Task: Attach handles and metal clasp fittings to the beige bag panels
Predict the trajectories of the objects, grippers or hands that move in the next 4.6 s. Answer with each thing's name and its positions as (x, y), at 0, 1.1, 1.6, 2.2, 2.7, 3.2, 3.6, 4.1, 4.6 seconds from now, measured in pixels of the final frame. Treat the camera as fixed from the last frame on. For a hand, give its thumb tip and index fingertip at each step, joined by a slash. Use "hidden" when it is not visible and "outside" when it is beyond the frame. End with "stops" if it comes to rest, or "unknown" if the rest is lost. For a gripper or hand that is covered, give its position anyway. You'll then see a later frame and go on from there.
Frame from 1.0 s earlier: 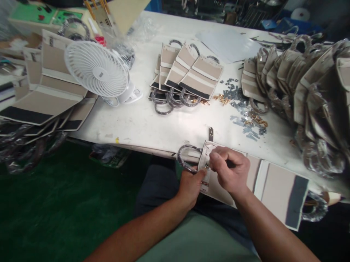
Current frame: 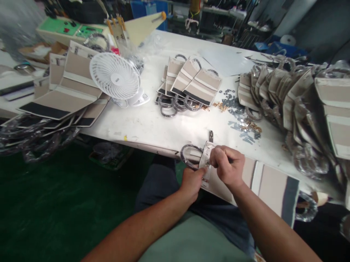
beige bag panel with handles: (248, 182) (245, 179) (239, 176) (236, 177) (235, 174) (232, 179) (233, 180) (235, 180) (239, 179)
stick-shaped metal hand tool: (218, 160) hidden (240, 168) hidden hidden (240, 164) hidden hidden hidden
small metal backing plate: hidden hidden hidden hidden (251, 135) (208, 143) (205, 144) (206, 142) (208, 142)
left hand: (210, 165)/(209, 165) (202, 158)/(208, 145) (202, 153)/(207, 143) (202, 156)/(206, 143) (202, 150)/(206, 143) (202, 152)/(205, 143) (202, 152)/(206, 143) (206, 143)/(204, 139) (207, 144)/(207, 145)
right hand: (217, 147)/(219, 166) (215, 149)/(213, 152) (213, 151)/(210, 151) (221, 140)/(219, 143) (251, 138)/(249, 139) (213, 144)/(210, 145) (211, 146)/(208, 147) (211, 146)/(212, 147) (213, 145)/(214, 146)

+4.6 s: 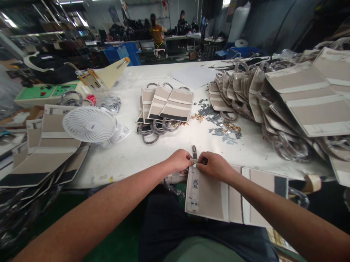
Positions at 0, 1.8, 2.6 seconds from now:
right hand: (199, 164)/(201, 164) (175, 149)/(186, 159) (189, 144)/(197, 157)

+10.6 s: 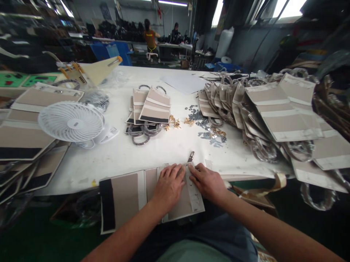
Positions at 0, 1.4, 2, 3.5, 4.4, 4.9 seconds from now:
metal clasp washer: hidden hidden hidden (199, 180) (190, 182) (193, 188)
left hand: (182, 182)/(186, 168) (184, 180)/(185, 170) (184, 172)/(187, 169) (186, 172)/(186, 170) stops
right hand: (193, 177)/(188, 166) (189, 172)/(188, 173) (189, 169)/(188, 171) (201, 180)/(202, 181) (193, 183)/(191, 185) (192, 182)/(193, 183)

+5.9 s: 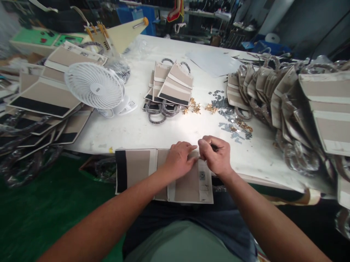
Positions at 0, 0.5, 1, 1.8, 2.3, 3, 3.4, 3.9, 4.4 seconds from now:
beige bag panel with handles: (164, 175) (167, 179) (170, 183) (169, 184) (172, 178) (171, 177) (170, 174) (168, 173) (167, 174)
stick-shaped metal hand tool: (209, 149) (211, 146) (198, 144) (209, 145) (216, 149) (224, 154) (227, 166) (219, 166) (201, 163)
right hand: (201, 140)/(207, 155) (201, 132)/(207, 151) (184, 142)/(200, 153) (210, 128)/(218, 146) (209, 136)/(214, 150) (222, 135)/(226, 150) (238, 146)/(239, 159) (228, 151)/(230, 165) (189, 154)/(200, 170)

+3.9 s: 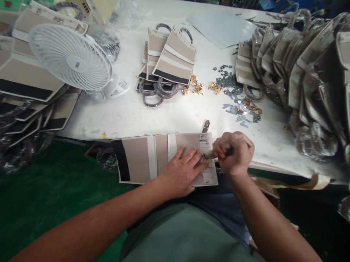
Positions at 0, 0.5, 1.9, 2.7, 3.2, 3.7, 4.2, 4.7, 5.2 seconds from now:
beige bag panel with handles: (164, 159) (163, 161) hidden outside hidden hidden (225, 187) (229, 171) (233, 170)
stick-shaped metal hand tool: (218, 153) (197, 150) hidden outside hidden hidden hidden (217, 151) (206, 153)
small metal backing plate: (203, 140) hidden hidden hidden hidden (300, 166) (222, 148) (201, 144) (203, 142)
metal clasp washer: (204, 158) hidden hidden hidden hidden (228, 177) (195, 164) (198, 158) (199, 158)
right hand: (229, 136)/(231, 152) (183, 140)/(196, 157) unknown

